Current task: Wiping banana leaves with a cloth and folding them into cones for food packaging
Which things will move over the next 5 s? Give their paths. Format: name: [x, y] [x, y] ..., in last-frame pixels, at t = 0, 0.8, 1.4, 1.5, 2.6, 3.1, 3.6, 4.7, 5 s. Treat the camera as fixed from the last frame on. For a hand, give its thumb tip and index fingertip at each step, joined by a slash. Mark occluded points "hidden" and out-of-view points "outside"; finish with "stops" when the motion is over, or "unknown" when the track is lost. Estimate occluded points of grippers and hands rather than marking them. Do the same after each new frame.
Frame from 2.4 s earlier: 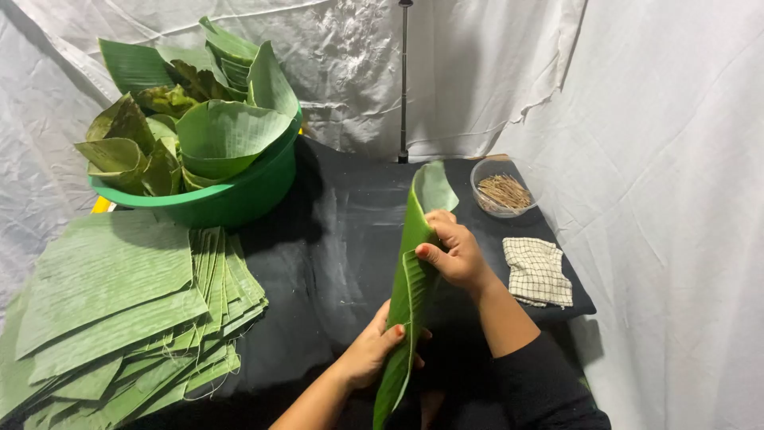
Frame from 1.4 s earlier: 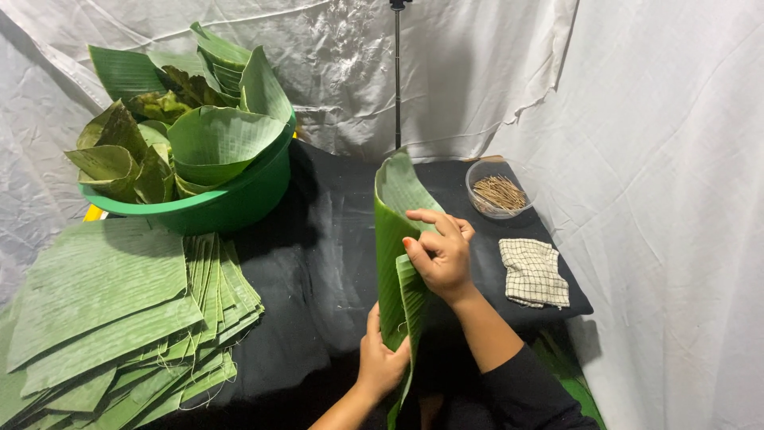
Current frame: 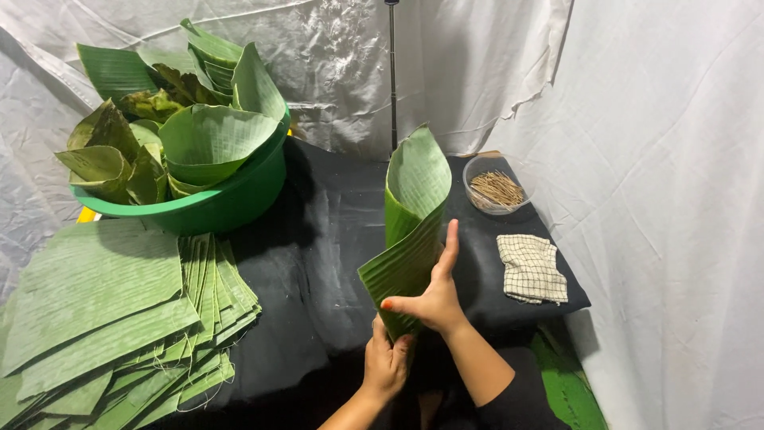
banana leaf (cone wrapper): [409, 245] [415, 262] [395, 244] [391, 238] [395, 237] [392, 237] [392, 236] [415, 223] [415, 223]
flat rectangular banana leaf piece: hidden hidden hidden hidden hidden hidden hidden [285, 210] [344, 240]
left hand: [408, 336]/[392, 306] [379, 332]/[346, 272] [344, 282]/[331, 241] [342, 266]/[335, 244] [348, 272]/[348, 261] [352, 271]/[354, 262] [356, 267]/[358, 261] [269, 241]/[260, 220] [332, 276]/[328, 263]
right hand: [385, 305]/[456, 224] [464, 242]/[457, 210] [464, 252]/[459, 220] [465, 253]/[456, 225] [425, 259]/[426, 242] [400, 266]/[421, 231] [395, 268]/[419, 231] [391, 266]/[419, 230] [413, 246]/[417, 237]

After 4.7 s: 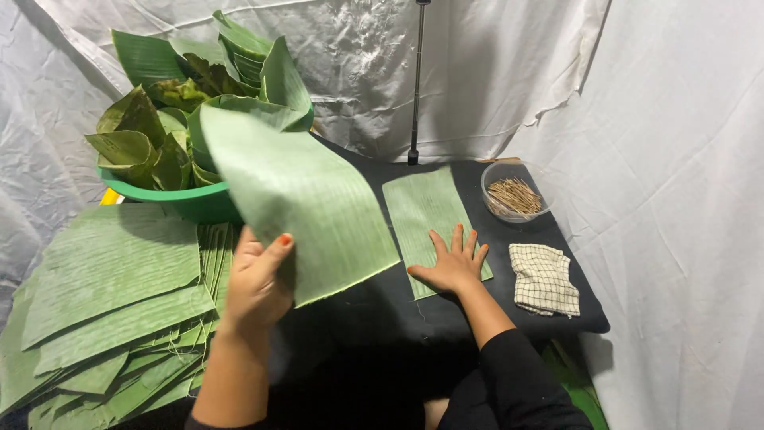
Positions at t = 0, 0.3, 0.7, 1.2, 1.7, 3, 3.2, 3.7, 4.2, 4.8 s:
banana leaf (cone wrapper): [432, 227] [432, 227] [432, 227] [432, 227] [432, 227] [432, 227] [432, 227] [430, 222] [424, 235] [412, 240]
flat rectangular banana leaf piece: [304, 205] [356, 237] [369, 250] [326, 251] [149, 280] [112, 301] stops
left hand: [287, 235]/[279, 214] [343, 272]/[340, 260] [363, 275]/[358, 259] [292, 262]/[280, 251] [116, 318]/[104, 319] [330, 260]/[304, 227] [385, 264]/[371, 237] [412, 259]/[387, 242] [404, 273]/[390, 246] [387, 277]/[383, 260]
right hand: [404, 266]/[433, 231] [426, 247]/[431, 238] [403, 283]/[410, 246] [403, 272]/[412, 246] [263, 275]/[266, 251] [457, 249]/[459, 234] [483, 254]/[480, 238] [480, 261]/[479, 248] [465, 277]/[470, 256] [436, 276]/[433, 262]

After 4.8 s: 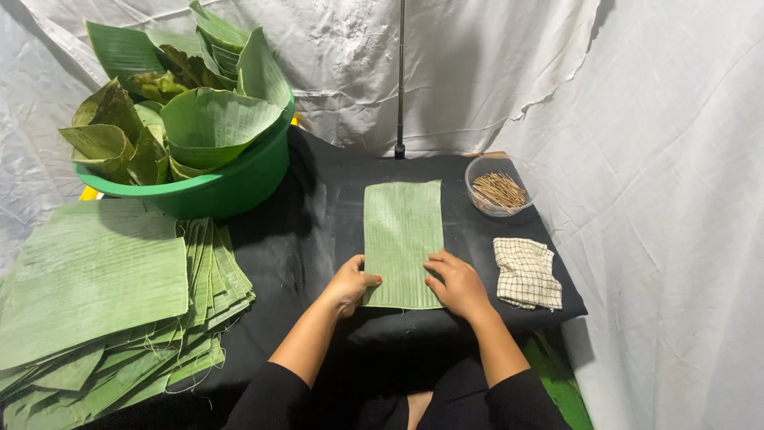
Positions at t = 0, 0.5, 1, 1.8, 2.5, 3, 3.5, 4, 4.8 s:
banana leaf (cone wrapper): [403, 244] [415, 262] [408, 271] [399, 268] [398, 239] [395, 237] [411, 263] stops
left hand: [379, 281]/[375, 263] [368, 290]/[388, 255] [360, 292]/[381, 260] [348, 272]/[355, 250] [361, 245]/[325, 228] [400, 275]/[396, 224] [396, 319]/[399, 269] [404, 325]/[413, 291] [406, 320]/[405, 306]
right hand: [428, 281]/[425, 266] [474, 219]/[470, 203] [484, 212]/[463, 228] [432, 265]/[419, 248] [419, 257]/[424, 234] [419, 265]/[429, 217] [413, 291]/[409, 246] [421, 280]/[410, 236] [430, 252]/[429, 267]

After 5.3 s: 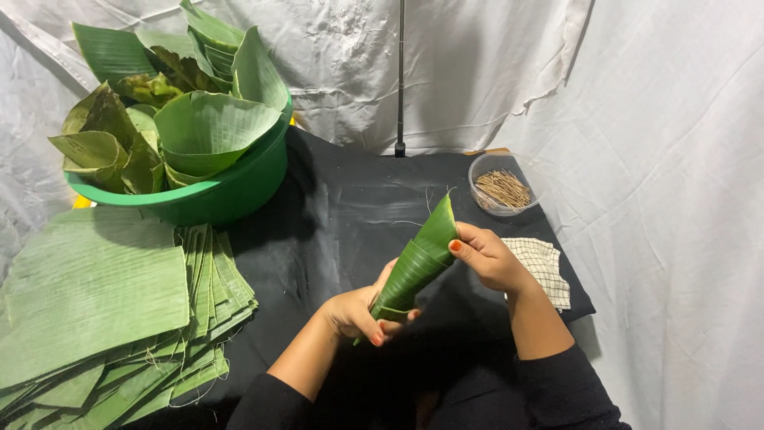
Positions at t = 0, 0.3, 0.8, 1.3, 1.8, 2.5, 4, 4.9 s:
banana leaf (cone wrapper): [415, 268] [417, 264] [430, 257] [427, 263] [431, 259] [447, 208] [453, 234] [444, 213]
left hand: [380, 345]/[409, 253] [398, 300]/[392, 267] [399, 285]/[410, 253] [402, 279]/[423, 265] [408, 277]/[427, 269] [439, 234]/[447, 219] [452, 234]/[452, 226] [450, 211]/[442, 210]
right hand: [447, 239]/[436, 255] [446, 239]/[437, 251] [445, 245]/[432, 233] [435, 265]/[427, 223] [444, 262]/[433, 227] [514, 210]/[514, 200] [488, 231]/[488, 209] [474, 215]/[467, 205]

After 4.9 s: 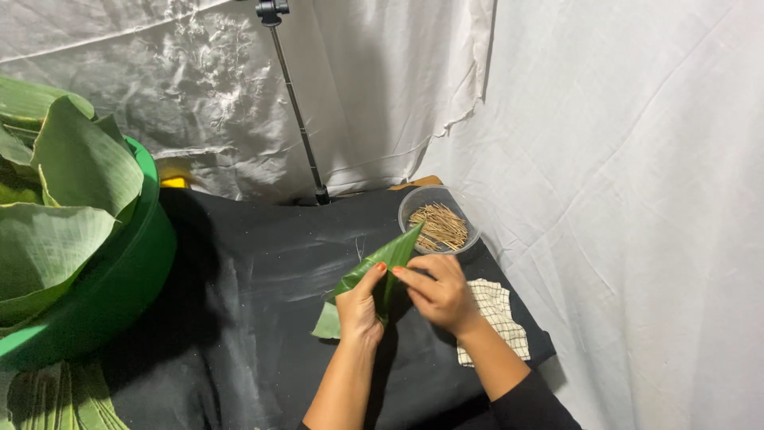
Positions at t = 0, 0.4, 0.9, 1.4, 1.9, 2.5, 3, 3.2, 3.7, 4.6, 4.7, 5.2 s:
banana leaf (cone wrapper): [372, 277] [371, 273] [370, 271] [374, 273] [392, 248] [393, 250] [392, 251] [395, 249] [395, 246] [404, 245] [404, 245] [424, 251]
left hand: [382, 269]/[373, 267] [385, 266]/[373, 262] [386, 265]/[375, 262] [388, 266]/[376, 263] [420, 235]/[405, 232] [422, 241]/[410, 238] [428, 241]/[416, 242] [431, 241]/[418, 242] [415, 240]/[406, 237] [429, 245]/[418, 238] [429, 245]/[418, 238] [432, 251]/[426, 243]
right hand: [405, 280]/[395, 269] [447, 222]/[438, 223] [432, 229]/[425, 230] [428, 224]/[422, 222] [441, 235]/[434, 228] [435, 243]/[429, 238] [438, 242]/[431, 240] [437, 245]/[433, 241] [434, 242]/[430, 240] [439, 244]/[437, 244] [437, 244]/[437, 245] [469, 229]/[476, 213]

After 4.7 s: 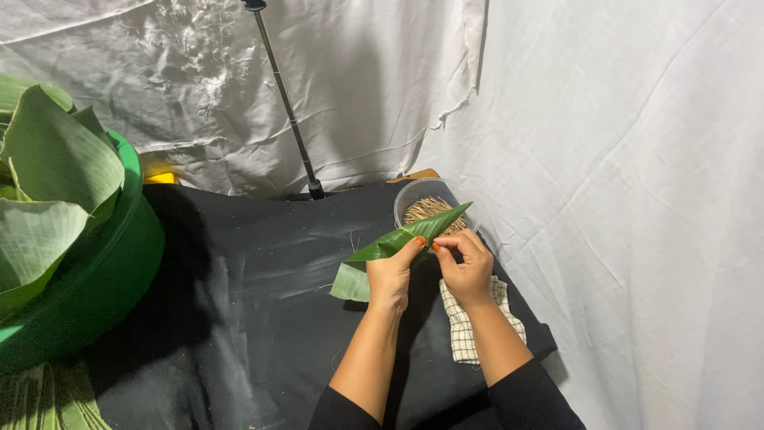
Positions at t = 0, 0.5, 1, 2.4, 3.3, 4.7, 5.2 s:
banana leaf (cone wrapper): [400, 244] [421, 249] [428, 242] [280, 360] outside outside outside
left hand: [426, 243]/[414, 236] [429, 249]/[423, 241] [385, 234]/[387, 219] [284, 380]/[297, 383] outside outside outside
right hand: [434, 242]/[434, 243] [467, 227]/[475, 210] [492, 219]/[485, 223] [371, 275]/[331, 275] outside outside outside/[17, 403]

